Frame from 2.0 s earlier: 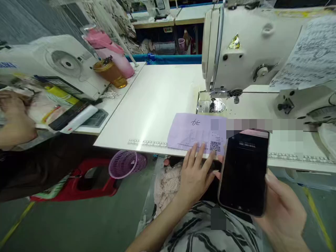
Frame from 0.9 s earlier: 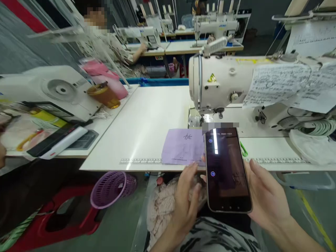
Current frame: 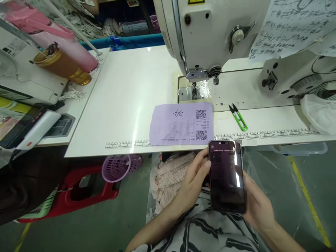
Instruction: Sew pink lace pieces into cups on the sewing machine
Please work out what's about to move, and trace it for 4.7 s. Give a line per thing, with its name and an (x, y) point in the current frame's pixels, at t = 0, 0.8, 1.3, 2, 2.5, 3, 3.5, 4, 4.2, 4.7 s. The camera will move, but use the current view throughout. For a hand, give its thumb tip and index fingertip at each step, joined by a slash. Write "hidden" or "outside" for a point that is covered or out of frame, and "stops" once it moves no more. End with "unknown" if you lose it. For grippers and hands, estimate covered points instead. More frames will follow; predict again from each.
smartphone: (227, 176) (229, 168) (225, 165) (223, 165) (224, 161) (227, 160) (228, 155) (229, 147) (228, 138) (225, 133)
purple paper ticket with QR codes: (182, 124) (182, 124) (182, 124) (182, 124) (182, 124) (182, 124) (182, 124) (182, 124) (182, 124) (175, 127)
right hand: (242, 173)/(227, 161) (244, 162)/(232, 152) (240, 158)/(227, 150) (237, 156)/(226, 150) (243, 153)/(225, 146) (248, 151)/(228, 144) (248, 145)/(230, 138) (246, 141)/(226, 140) (249, 153)/(232, 146) (237, 154)/(226, 151)

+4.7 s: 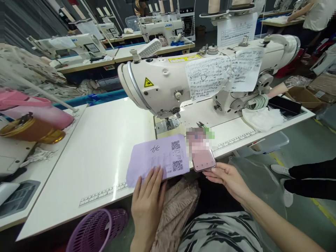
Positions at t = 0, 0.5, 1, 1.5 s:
smartphone: (201, 151) (198, 141) stops
purple paper ticket with QR codes: (158, 159) (246, 192) (260, 194) (269, 195)
large bundle of pink lace pieces: (177, 209) (177, 209) (177, 209) (185, 196)
clear plastic bag: hidden (269, 175) (269, 175) (281, 203)
left hand: (165, 183)/(164, 169) (230, 208)/(244, 207) (243, 200)/(248, 191) (181, 213)/(174, 195)
right hand: (213, 166)/(207, 167) (285, 186)/(252, 174) unknown

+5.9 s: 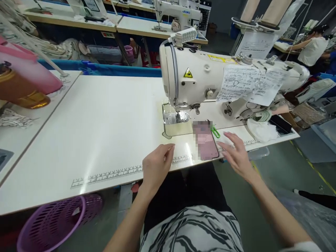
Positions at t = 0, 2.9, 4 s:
left hand: (172, 148)/(173, 146) (172, 151)/(173, 160) (176, 146)/(176, 155)
right hand: (226, 151)/(220, 143) (224, 144)/(218, 141) (228, 138)/(220, 134)

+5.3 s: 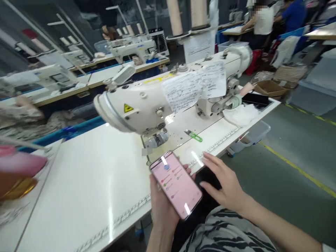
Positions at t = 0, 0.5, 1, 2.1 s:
smartphone: (176, 185) hidden hidden (249, 130)
green thread snips: (194, 136) (191, 134) (205, 127) (278, 133)
right hand: (203, 181)/(202, 158) (193, 143)/(192, 132) (218, 128)/(209, 125) (291, 127)/(276, 124)

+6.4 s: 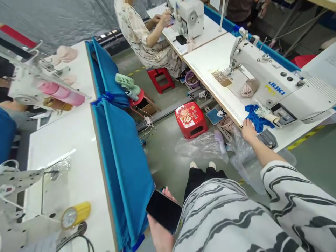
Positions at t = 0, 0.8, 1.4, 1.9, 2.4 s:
smartphone: hidden (150, 190) (155, 182) (153, 171) (172, 130)

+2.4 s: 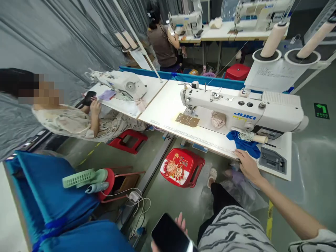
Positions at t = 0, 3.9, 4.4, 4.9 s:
smartphone: (172, 238) (225, 142) stops
left hand: (160, 230)/(170, 213) (174, 130)/(183, 129) (174, 129)/(183, 129) (173, 130)/(182, 126)

